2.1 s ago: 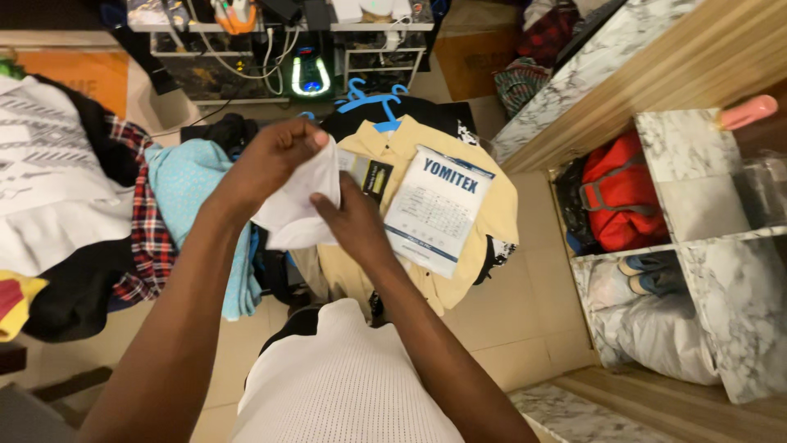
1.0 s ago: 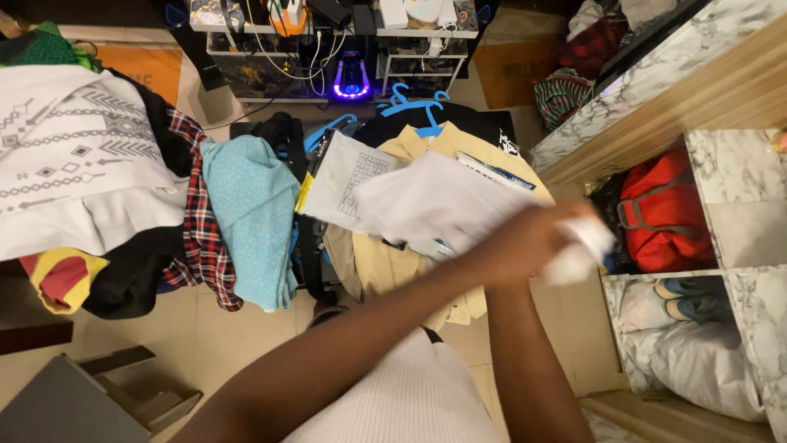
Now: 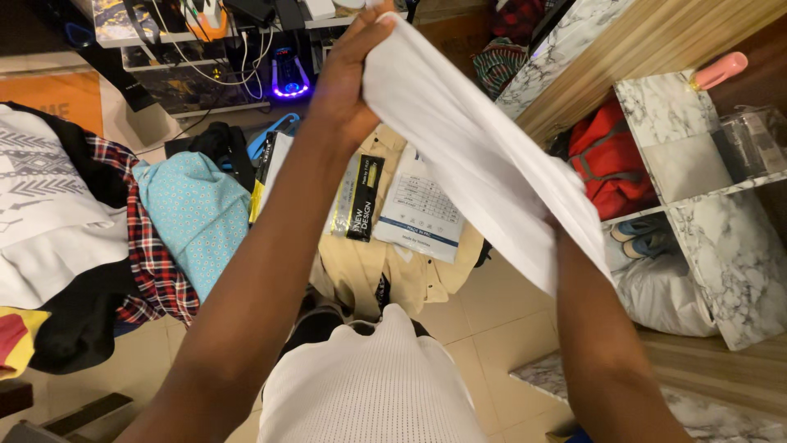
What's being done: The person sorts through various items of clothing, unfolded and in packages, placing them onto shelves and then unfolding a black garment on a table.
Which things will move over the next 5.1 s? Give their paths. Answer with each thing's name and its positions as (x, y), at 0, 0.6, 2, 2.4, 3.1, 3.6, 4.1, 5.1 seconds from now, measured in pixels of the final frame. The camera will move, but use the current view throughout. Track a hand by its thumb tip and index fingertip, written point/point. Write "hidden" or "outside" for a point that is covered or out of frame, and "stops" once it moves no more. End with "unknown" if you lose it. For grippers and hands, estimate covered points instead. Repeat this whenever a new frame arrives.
white tank top: (486, 154) (485, 138) (467, 141) (302, 153) (290, 165) (304, 167) (375, 186) (514, 128)
white YOMITEX package: (421, 207) (421, 207) (421, 207) (421, 207) (442, 163) (439, 184) (526, 196) (526, 196)
left hand: (385, 23)/(396, 15) (273, 106)/(277, 92) (307, 103)/(309, 100) (225, 94)/(235, 78) (253, 166)/(256, 160) (289, 153)/(287, 146) (389, 158)/(396, 132) (481, 81)/(469, 74)
right hand: (490, 163)/(492, 135) (695, 136)/(709, 119) (626, 85)/(631, 68) (486, 199)/(493, 194) (422, 209)/(427, 191) (450, 226)/(450, 220) (379, 186)/(385, 144) (552, 94)/(548, 44)

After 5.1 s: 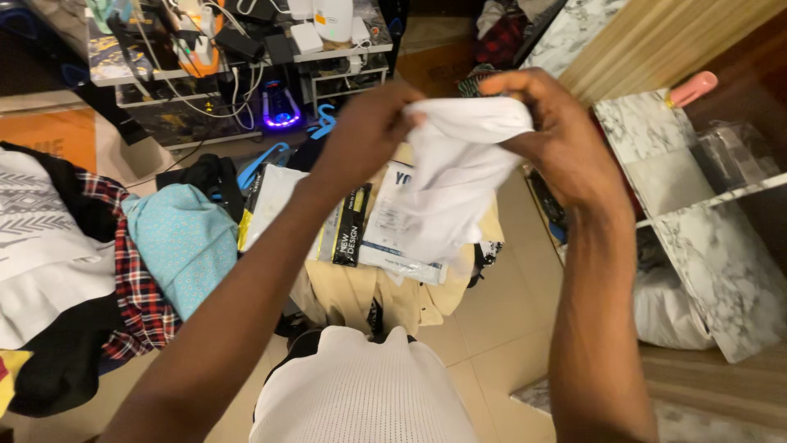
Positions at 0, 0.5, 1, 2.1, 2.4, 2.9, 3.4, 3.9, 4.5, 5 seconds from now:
white tank top: (455, 166) (445, 190) (428, 120) (412, 134) (383, 135) (401, 112) (401, 86) (383, 182) (382, 180) (371, 184)
left hand: (426, 117)/(417, 108) (366, 166)/(375, 138) (263, 34)/(273, 22) (334, 50)/(349, 17) (239, 13)/outside (273, 7)/(273, 5) (244, 46)/(221, 26) (270, 232)/(270, 225) (315, 156)/(316, 159) (301, 162)/(298, 164)
right hand: (489, 137)/(486, 87) (575, 144)/(573, 122) (586, 137)/(589, 110) (549, 82)/(544, 79) (589, 158)/(582, 134) (609, 75)/(606, 63) (564, 123)/(565, 106) (461, 261)/(458, 257) (461, 215)/(460, 209) (446, 215)/(445, 216)

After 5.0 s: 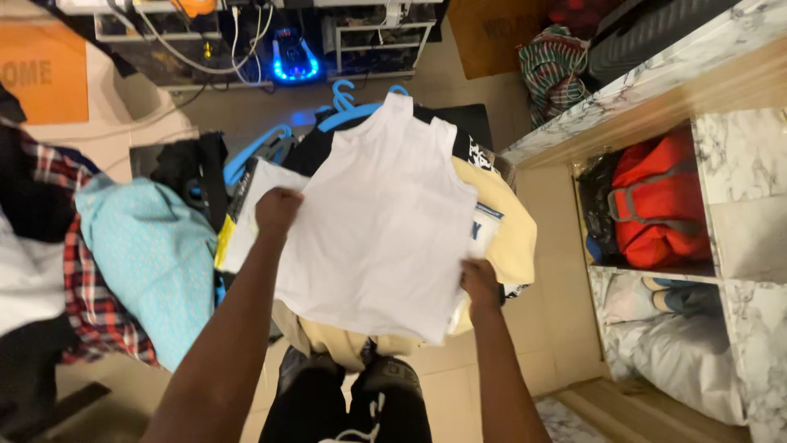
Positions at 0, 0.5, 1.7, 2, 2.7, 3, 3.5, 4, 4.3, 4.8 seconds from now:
white tank top: (379, 224) (363, 224) (318, 218) (312, 216) (321, 221) (340, 212) (362, 210) (329, 176) (311, 198) (354, 265)
left hand: (298, 196)/(295, 197) (307, 160)/(304, 156) (296, 147)/(302, 146) (297, 143)/(304, 143) (291, 141)/(295, 140) (277, 166)/(274, 166) (269, 227)/(265, 227) (259, 239)/(252, 226) (350, 246)/(343, 220) (388, 230)/(393, 188)
right hand: (464, 265)/(462, 263) (443, 269)/(455, 264) (336, 123)/(333, 131) (317, 70)/(315, 75) (348, 71)/(339, 89) (419, 148)/(433, 144) (416, 286)/(437, 286) (407, 218)/(413, 205) (372, 205)/(367, 185) (406, 194)/(402, 171)

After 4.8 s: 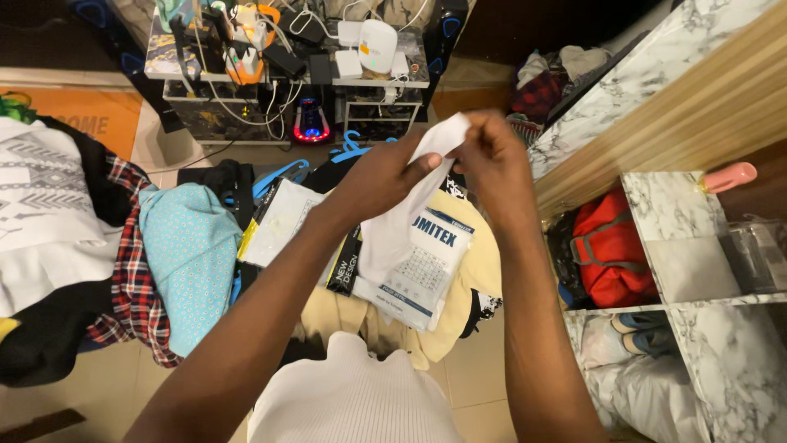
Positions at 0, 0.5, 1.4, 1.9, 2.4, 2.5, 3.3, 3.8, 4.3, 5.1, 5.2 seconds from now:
white tank top: (412, 197) (451, 135) (432, 174) (452, 151) (429, 96) (427, 99) (385, 179) (382, 172) (385, 171) (398, 165) (406, 172)
left hand: (440, 163)/(440, 143) (458, 159)/(452, 130) (429, 169)/(431, 137) (328, 121)/(338, 107) (304, 38)/(296, 22) (300, 74)/(296, 54) (280, 212)/(281, 208) (308, 134)/(299, 116) (317, 221)/(319, 192) (260, 123)/(258, 111) (256, 123)/(256, 117)
right hand: (451, 140)/(448, 126) (477, 95)/(475, 114) (473, 125)/(470, 119) (633, 92)/(622, 89) (632, 57)/(626, 50) (609, 81)/(599, 77) (520, 221)/(509, 222) (470, 131)/(469, 121) (448, 236)/(443, 213) (550, 113)/(549, 105) (566, 111)/(565, 104)

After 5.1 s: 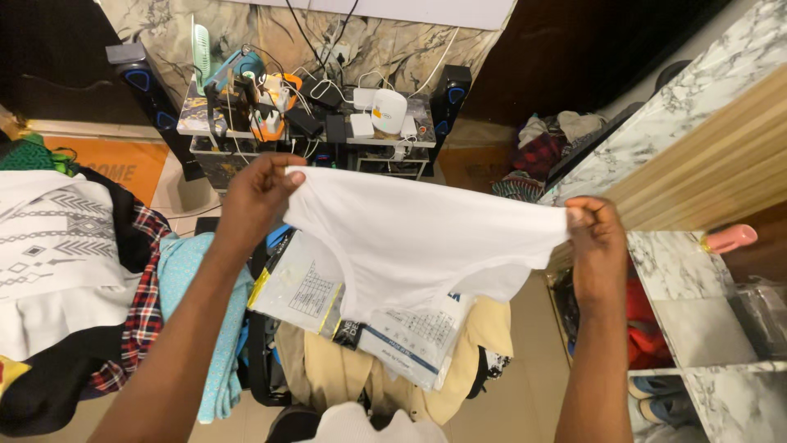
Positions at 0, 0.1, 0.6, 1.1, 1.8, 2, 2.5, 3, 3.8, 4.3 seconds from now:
white tank top: (418, 236) (423, 250) (416, 283) (403, 294) (425, 265) (424, 248) (423, 211) (438, 233) (447, 212) (454, 232)
left hand: (302, 180)/(303, 169) (300, 180)/(300, 174) (408, 246)/(405, 236) (417, 269)/(422, 250) (390, 247)/(389, 233) (402, 225)/(404, 211) (382, 264)/(393, 252) (408, 254)/(402, 255) (408, 278)/(399, 279) (444, 245)/(448, 236)
right hand: (567, 214)/(567, 206) (582, 215)/(582, 209) (460, 250)/(460, 241) (459, 280)/(471, 254) (488, 265)/(486, 253) (483, 240)/(482, 230) (466, 293)/(455, 276) (479, 240)/(481, 236) (447, 197)/(449, 190) (481, 235)/(500, 225)

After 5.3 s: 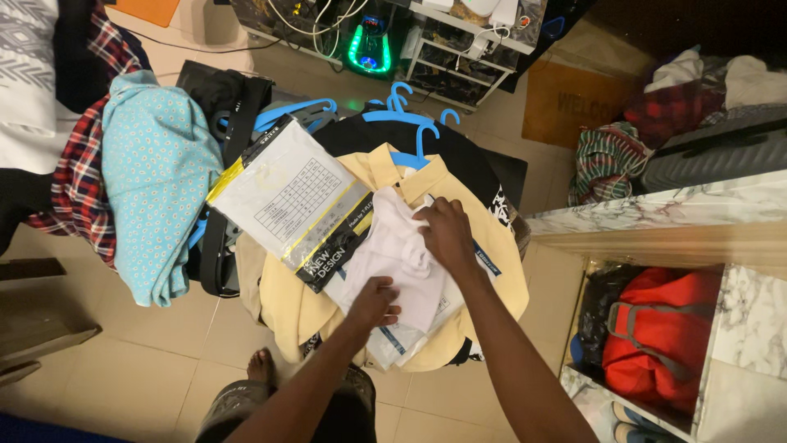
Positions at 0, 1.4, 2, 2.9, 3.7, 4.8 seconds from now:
white tank top: (400, 258) (359, 296) (311, 319) (311, 319) (334, 304) (152, 380)
black and yellow NEW DESIGN package: (291, 201) (291, 201) (291, 201) (246, 286) (241, 239) (204, 226)
white garment with gray geometric pattern: (31, 86) outside outside outside stops
left hand: (391, 293)/(390, 284) (26, 243)/(12, 232) outside outside (347, 284)/(338, 278) (150, 234)/(156, 232)
right hand: (421, 235)/(419, 216) (427, 291)/(426, 282) (113, 341)/(97, 289) (227, 305)/(225, 282) (354, 301)/(364, 270) (222, 345)/(235, 319)

